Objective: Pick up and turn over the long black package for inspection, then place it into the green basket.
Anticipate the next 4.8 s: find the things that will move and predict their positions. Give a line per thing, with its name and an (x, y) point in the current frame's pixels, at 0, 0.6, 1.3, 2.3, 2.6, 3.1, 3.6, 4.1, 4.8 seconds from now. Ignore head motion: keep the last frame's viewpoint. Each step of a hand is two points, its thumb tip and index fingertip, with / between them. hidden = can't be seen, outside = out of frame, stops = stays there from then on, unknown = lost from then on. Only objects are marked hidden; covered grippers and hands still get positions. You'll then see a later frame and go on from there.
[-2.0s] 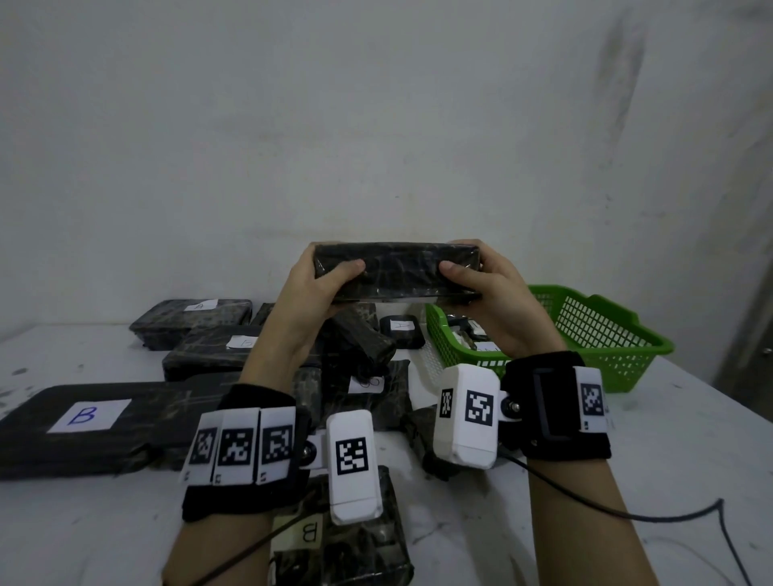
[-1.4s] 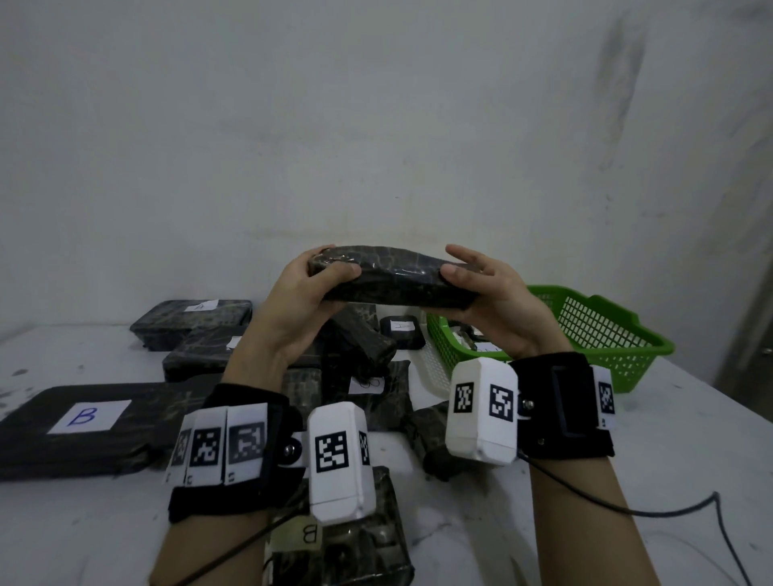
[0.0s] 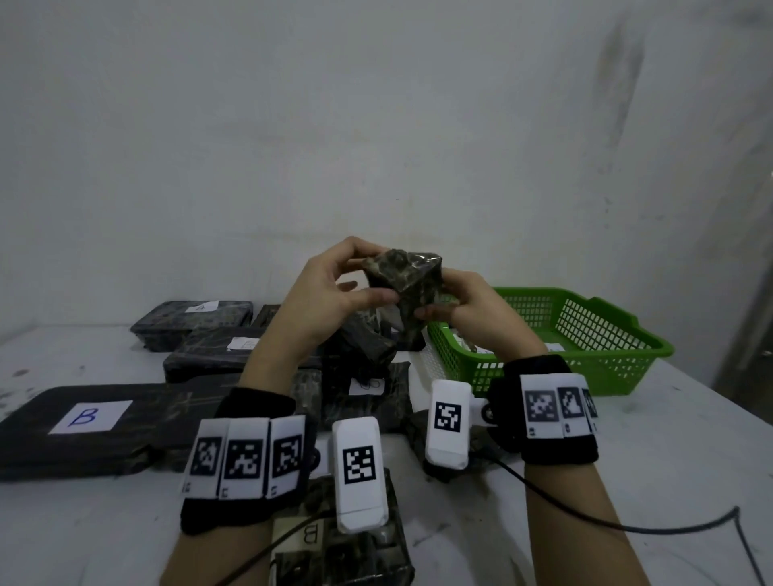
long black package labeled B: (403, 290) (389, 316) (395, 300) (387, 320) (384, 322) (387, 304) (398, 311) (423, 286) (415, 270)
left hand: (401, 300)/(389, 260) (392, 302)/(393, 281) (383, 277)/(376, 263) (414, 286)/(404, 253) (402, 283)/(390, 266) (406, 298)/(386, 231) (404, 322)/(410, 276) (417, 337)/(404, 289) (378, 245)/(367, 244)
right hand: (413, 311)/(401, 270) (393, 310)/(413, 285) (387, 308)/(393, 239) (392, 315)/(404, 254) (393, 308)/(407, 267) (398, 273)/(425, 252) (424, 282)/(428, 230) (445, 259)/(456, 252) (467, 248)/(461, 254)

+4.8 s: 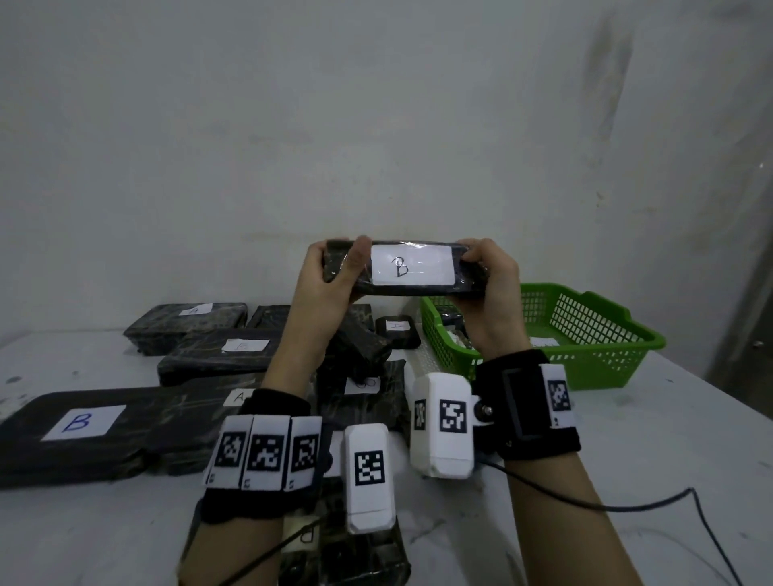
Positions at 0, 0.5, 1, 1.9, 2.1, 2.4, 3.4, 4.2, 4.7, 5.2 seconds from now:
long black package labeled B: (406, 268) (406, 271) (400, 264) (402, 270) (404, 274) (402, 277) (403, 285) (405, 274) (406, 271) (406, 267)
left hand: (368, 243)/(358, 243) (382, 240)/(364, 253) (364, 262)/(342, 239) (354, 251)/(353, 251) (356, 255)/(356, 251) (369, 257)/(360, 245) (375, 273)/(363, 246) (343, 228)/(366, 256) (381, 289)/(362, 235) (392, 301)/(356, 225)
right hand: (458, 245)/(452, 251) (483, 224)/(485, 268) (430, 276)/(438, 250) (437, 261)/(442, 242) (437, 265)/(448, 253) (436, 270)/(444, 256) (436, 269)/(438, 265) (442, 257)/(447, 245) (441, 272)/(442, 236) (432, 283)/(452, 210)

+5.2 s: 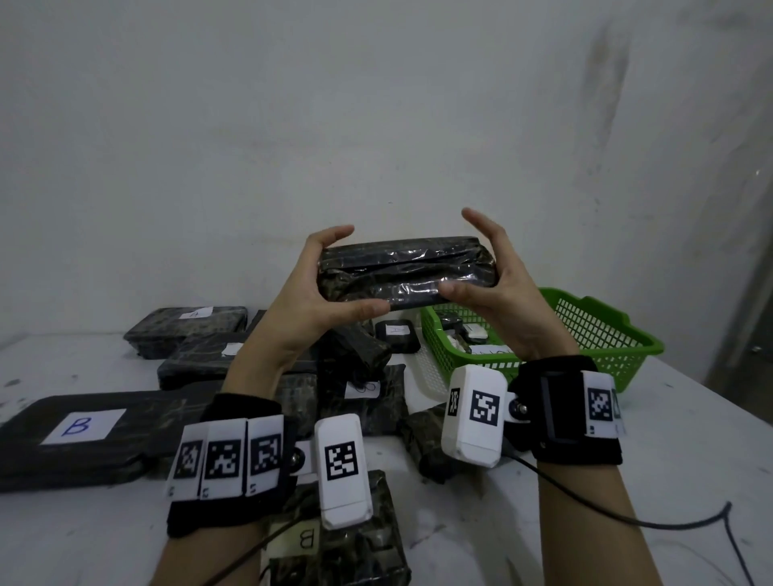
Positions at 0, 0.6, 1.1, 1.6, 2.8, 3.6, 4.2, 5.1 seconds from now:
long black package labeled B: (407, 272) (395, 276) (389, 280) (384, 302) (357, 285) (381, 286) (416, 298) (388, 312)
left hand: (393, 305)/(357, 230) (381, 300)/(346, 242) (390, 312)/(372, 241) (381, 312)/(384, 259) (309, 243)/(311, 240) (340, 275)/(327, 251) (388, 283)/(363, 231) (388, 285)/(387, 273)
right hand: (433, 287)/(453, 216) (421, 299)/(440, 237) (376, 321)/(381, 262) (375, 322)/(379, 239) (388, 343)/(391, 291) (432, 295)/(441, 259) (420, 279)/(435, 242) (387, 299)/(389, 275)

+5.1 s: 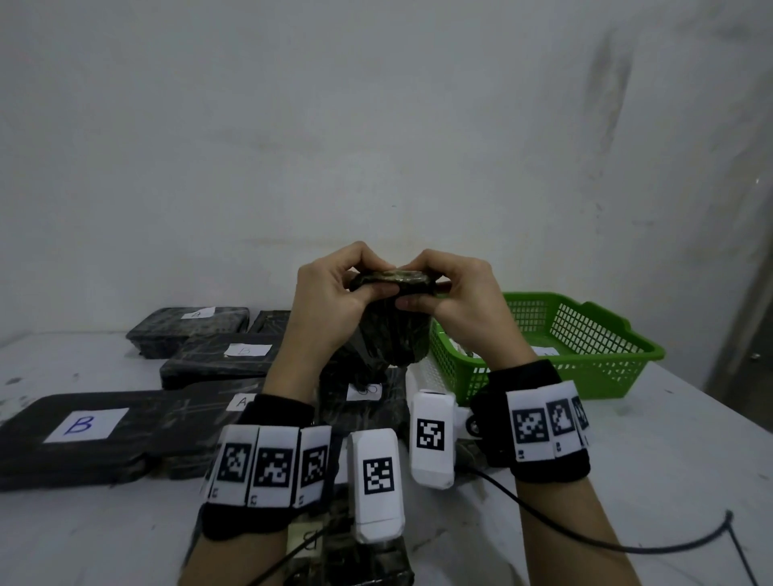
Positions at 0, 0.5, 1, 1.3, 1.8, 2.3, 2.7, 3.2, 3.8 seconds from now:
long black package labeled B: (394, 315) (405, 307) (407, 290) (399, 285) (402, 271) (412, 274) (414, 287) (414, 279) (418, 281)
left hand: (393, 288)/(394, 277) (367, 259)/(367, 253) (358, 256)/(352, 260) (365, 269)/(346, 261) (357, 250)/(336, 249) (375, 260)/(357, 256) (372, 271)/(367, 266) (363, 263)/(356, 255) (376, 272)/(365, 253)
right hand: (393, 302)/(395, 278) (414, 310)/(423, 306) (446, 297)/(447, 291) (444, 284)/(444, 273) (460, 300)/(447, 244) (472, 261)/(455, 279) (467, 259)/(461, 278) (456, 271)/(454, 263) (458, 278)/(462, 259)

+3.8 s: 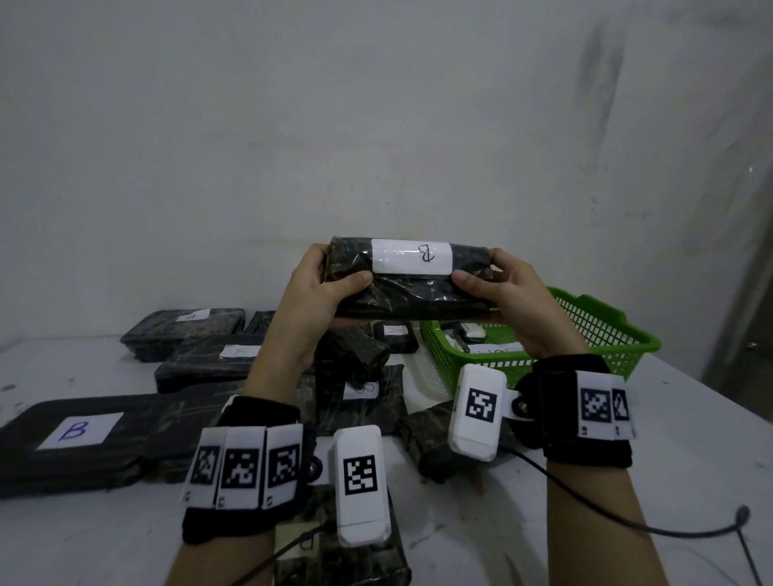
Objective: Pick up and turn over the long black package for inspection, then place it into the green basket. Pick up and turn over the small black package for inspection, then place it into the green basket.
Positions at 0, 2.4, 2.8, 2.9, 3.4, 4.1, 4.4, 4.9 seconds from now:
long black package labeled B: (409, 278) hidden (504, 325) (503, 331) (508, 331) (508, 331) (508, 331) hidden
small black package labeled A: (355, 349) (355, 349) (355, 349) (355, 349) (355, 349) (355, 349) (331, 341) (369, 299)
left hand: (368, 270)/(356, 250) (459, 271)/(448, 279) (446, 276)/(436, 281) (446, 278)/(434, 282) (442, 280)/(432, 288) (339, 291)/(324, 303) (322, 303)/(303, 318) (362, 301)/(337, 283)

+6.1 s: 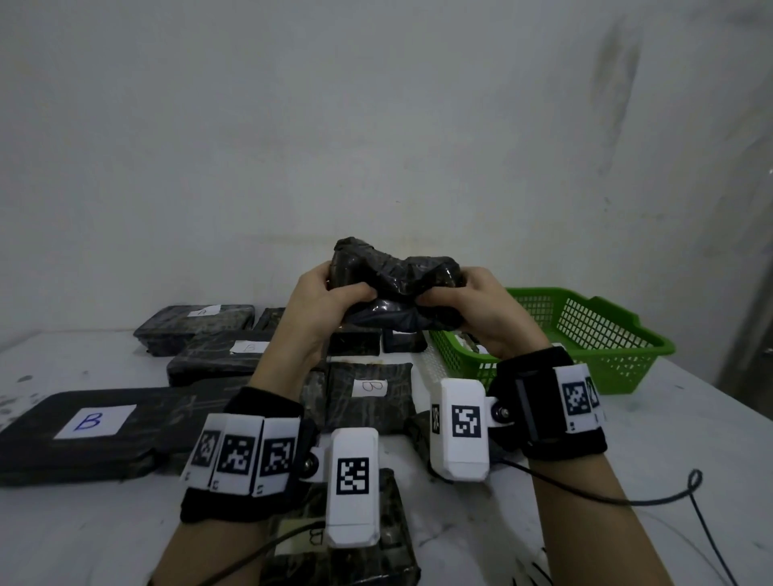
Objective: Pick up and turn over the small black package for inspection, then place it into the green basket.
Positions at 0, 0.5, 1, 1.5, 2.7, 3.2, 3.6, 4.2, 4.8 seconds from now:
left hand: (373, 289)/(368, 272) (378, 271)/(379, 273) (378, 250)/(366, 222) (389, 280)/(389, 266) (387, 281)/(373, 278) (389, 281)/(381, 267) (377, 291)/(375, 256) (378, 279)/(372, 266) (382, 273)/(370, 263)
right hand: (415, 300)/(410, 286) (429, 286)/(422, 279) (429, 276)/(426, 241) (432, 281)/(438, 261) (433, 284)/(435, 243) (424, 290)/(416, 270) (430, 296)/(425, 269) (425, 278)/(430, 263) (433, 284)/(427, 248)

